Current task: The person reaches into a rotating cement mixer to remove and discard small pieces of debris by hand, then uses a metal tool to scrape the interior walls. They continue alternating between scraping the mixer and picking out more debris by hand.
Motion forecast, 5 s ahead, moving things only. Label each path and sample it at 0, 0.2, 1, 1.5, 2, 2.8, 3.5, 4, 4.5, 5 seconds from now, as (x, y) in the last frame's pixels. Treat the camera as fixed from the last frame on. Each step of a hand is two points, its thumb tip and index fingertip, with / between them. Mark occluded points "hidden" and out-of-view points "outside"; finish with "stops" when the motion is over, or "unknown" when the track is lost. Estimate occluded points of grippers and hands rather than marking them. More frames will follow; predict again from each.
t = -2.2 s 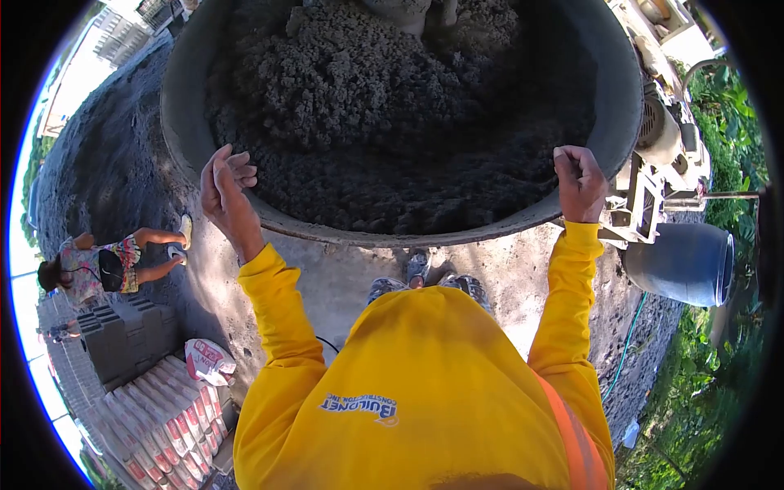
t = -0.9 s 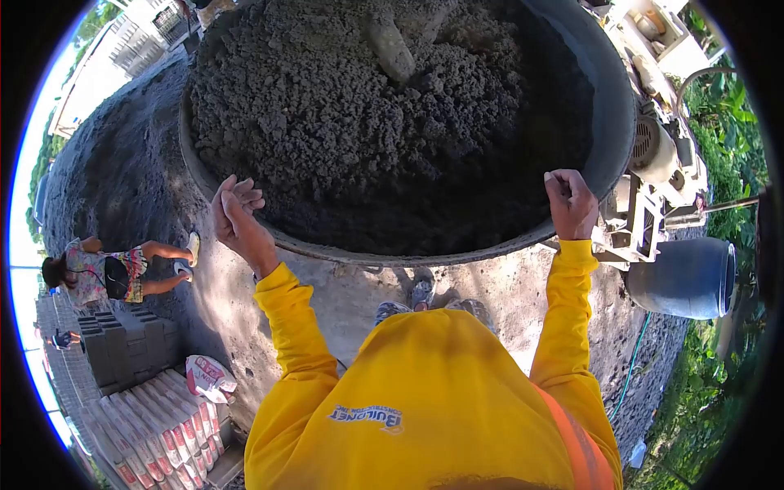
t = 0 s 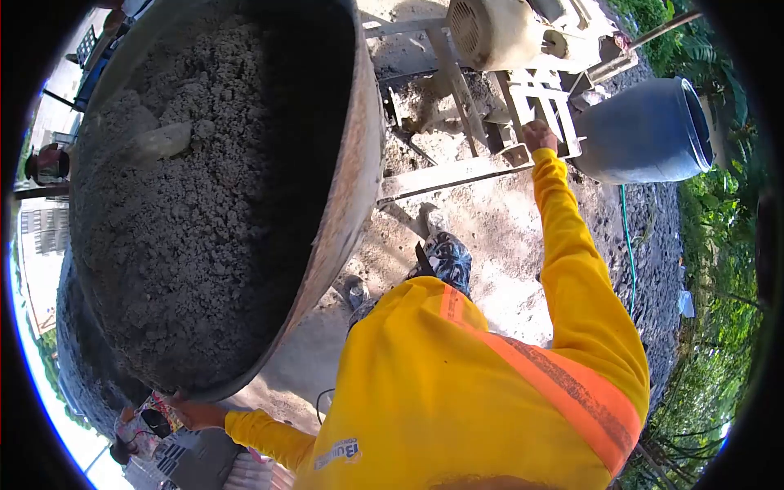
flat metal scraper bar: hidden hidden hidden (189, 138) (128, 153) (125, 138) (126, 190) (132, 155) (129, 158) (101, 119)
left hand: (168, 400)/(174, 392) (192, 388)/(185, 385) (197, 369)/(189, 364) (181, 375)/(177, 372) stops
right hand: (522, 128)/(525, 127) (540, 106)/(542, 95) (517, 142)/(522, 143) (226, 178)/(227, 158) (149, 168)/(154, 154) (137, 129)/(136, 117) (145, 192)/(150, 174) (153, 162)/(153, 147) (147, 163)/(148, 150) (115, 119)/(122, 105)

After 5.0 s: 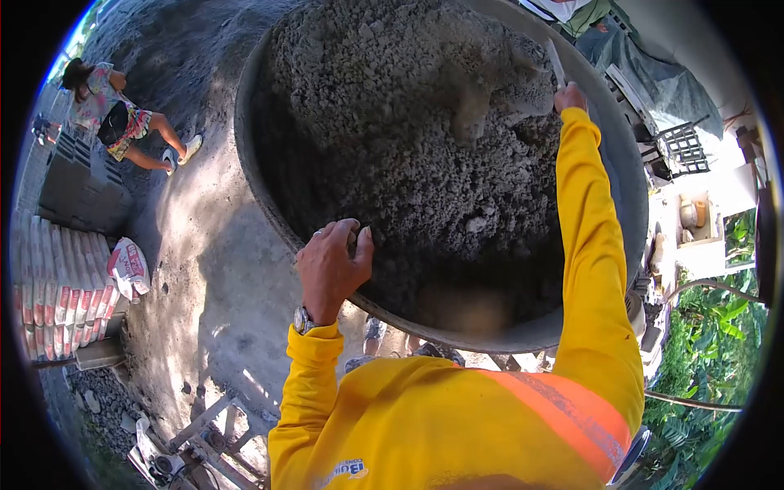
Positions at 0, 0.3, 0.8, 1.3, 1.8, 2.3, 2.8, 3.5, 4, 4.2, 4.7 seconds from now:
flat metal scraper bar: (556, 65) (532, 45) (537, 88) (586, 97) (568, 95) (618, 136) (605, 122) (578, 74) (557, 55) (546, 55) (523, 74)
left hand: (366, 234)/(354, 226) (347, 225)/(338, 220) (344, 240)/(346, 235) (364, 247)/(364, 243) (368, 243)/(367, 240) (382, 241)/(372, 236) (381, 241)/(373, 236) (383, 240)/(374, 236) (384, 236)/(376, 235) (382, 235)/(374, 232) (380, 234)/(372, 229)
right hand: (559, 87)/(566, 90) (541, 69)/(547, 66) (538, 103)/(535, 92) (607, 126)/(609, 117) (571, 105)/(566, 99) (633, 164)/(636, 161) (610, 149)/(614, 150) (585, 91)/(588, 93) (569, 74)/(573, 72) (564, 77)/(567, 75) (530, 106)/(536, 103)

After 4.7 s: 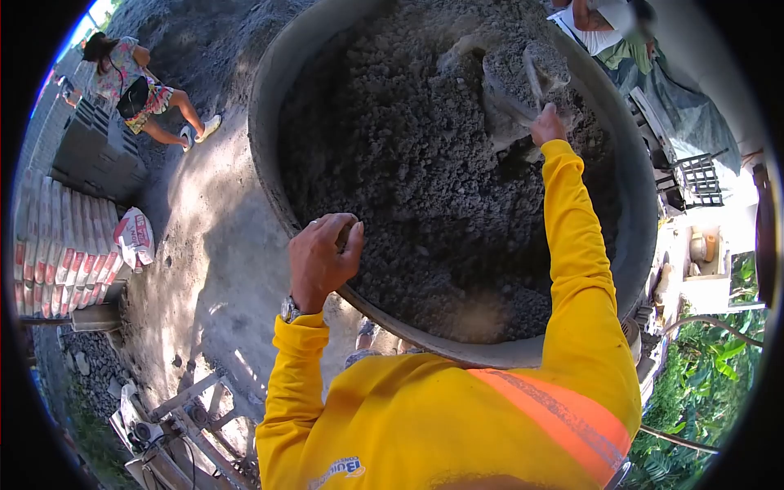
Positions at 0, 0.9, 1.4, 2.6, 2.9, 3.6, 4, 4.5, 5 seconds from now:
flat metal scraper bar: (534, 81) (430, 107) (510, 73) (557, 99) (567, 110) (605, 223) (589, 168) (542, 244) (546, 303)
left hand: (358, 229)/(351, 223) (353, 231)/(346, 222) (343, 222)/(341, 217) (348, 238)/(351, 238) (347, 235)/(350, 235) (354, 234)/(356, 233) (353, 236)/(352, 234) (356, 236)/(354, 228) (363, 240)/(349, 233)
right hand: (539, 115)/(545, 112) (456, 133)/(464, 132) (516, 86)/(514, 84) (572, 121)/(572, 118) (599, 129)/(597, 127) (627, 236)/(635, 233) (587, 191)/(592, 187) (560, 259)/(563, 252) (559, 334)/(565, 329)

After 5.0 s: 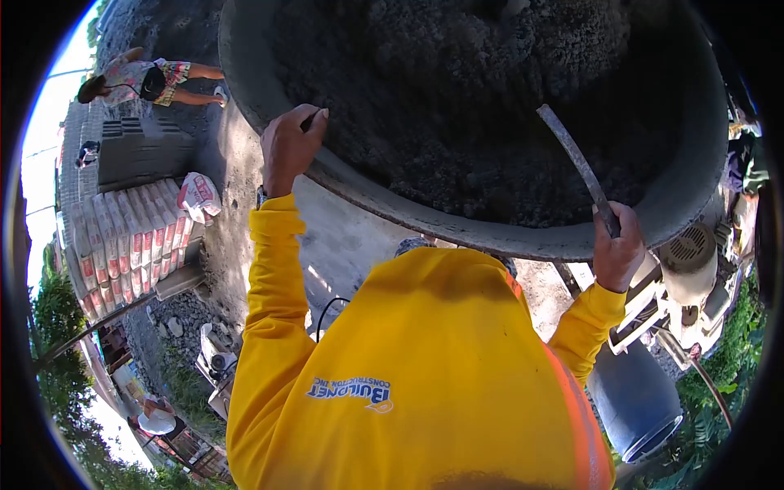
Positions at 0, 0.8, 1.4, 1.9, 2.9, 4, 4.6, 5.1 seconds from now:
flat metal scraper bar: (579, 163) (611, 127) outside outside outside outside (624, 134) (615, 225)
left hand: (324, 113)/(316, 112) (320, 108)/(315, 105) (300, 106)/(299, 101) (292, 101)/(292, 97) (266, 112)/(270, 107) (280, 109)/(282, 107) (302, 118)/(298, 113) (362, 95)/(366, 82)
right hand: (604, 211)/(611, 205) (624, 188)/(628, 184) outside outside outside outside (626, 203)/(635, 193) (607, 283)/(619, 277)

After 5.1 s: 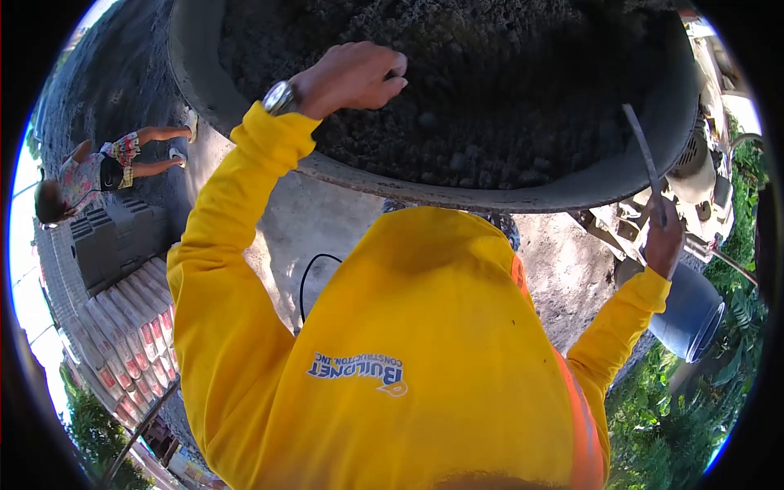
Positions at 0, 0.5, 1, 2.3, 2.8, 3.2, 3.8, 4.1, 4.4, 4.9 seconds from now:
flat metal scraper bar: (644, 154) (685, 138) (665, 118) (650, 102) (654, 105) (642, 90) (554, 329) (442, 394) (427, 418) (458, 385)
large cement-coated stone: hidden hidden hidden (564, 114) (531, 165) (517, 181) (591, 336) (498, 269) outside hidden
left hand: (392, 85)/(390, 71) (442, 165)/(448, 140) (447, 182)/(455, 155) (574, 124)/(568, 108) (540, 194)/(537, 154) (515, 212)/(532, 160) (612, 349)/(614, 313) (520, 267)/(511, 272) outside/(507, 485) (487, 398)/(493, 391)
right hand: (655, 205)/(661, 197) (649, 156)/(654, 158) (642, 152)/(652, 154) (646, 152)/(658, 149) (641, 150)/(651, 149) (636, 154)/(653, 155) (532, 330)/(525, 327) (430, 390)/(425, 387) (419, 413)/(416, 406) (441, 384)/(435, 382)

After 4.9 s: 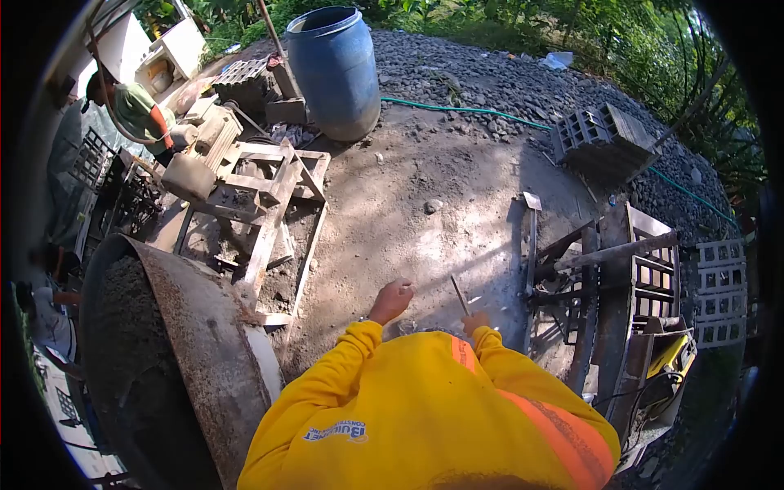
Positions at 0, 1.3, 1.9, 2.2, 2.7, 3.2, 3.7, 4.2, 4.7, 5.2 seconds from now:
flat metal scraper bar: (461, 296) (122, 347) (131, 352) (124, 338) (126, 338) (127, 340) (123, 347) (122, 344) (121, 339) (119, 326)
small cement-coated stone: hidden hidden hidden hidden hidden hidden (198, 406) (181, 386) (160, 406) outside
left hand: (411, 290)/(408, 282) (187, 477)/(189, 478) (229, 448)/(222, 437) (201, 439)/(202, 439) (217, 425)/(213, 430) (217, 414)/(204, 416) (202, 405)/(198, 402) (180, 384)/(181, 380) (164, 408)/(153, 401) outside
right hand: (462, 318)/(464, 323) (139, 364)/(143, 351) (148, 365)/(150, 349) (143, 357)/(148, 343) (145, 356)/(148, 340) (144, 357)/(147, 344) (141, 363)/(143, 350) (142, 360)/(145, 346) (141, 357)/(147, 343) (139, 353)/(144, 332)

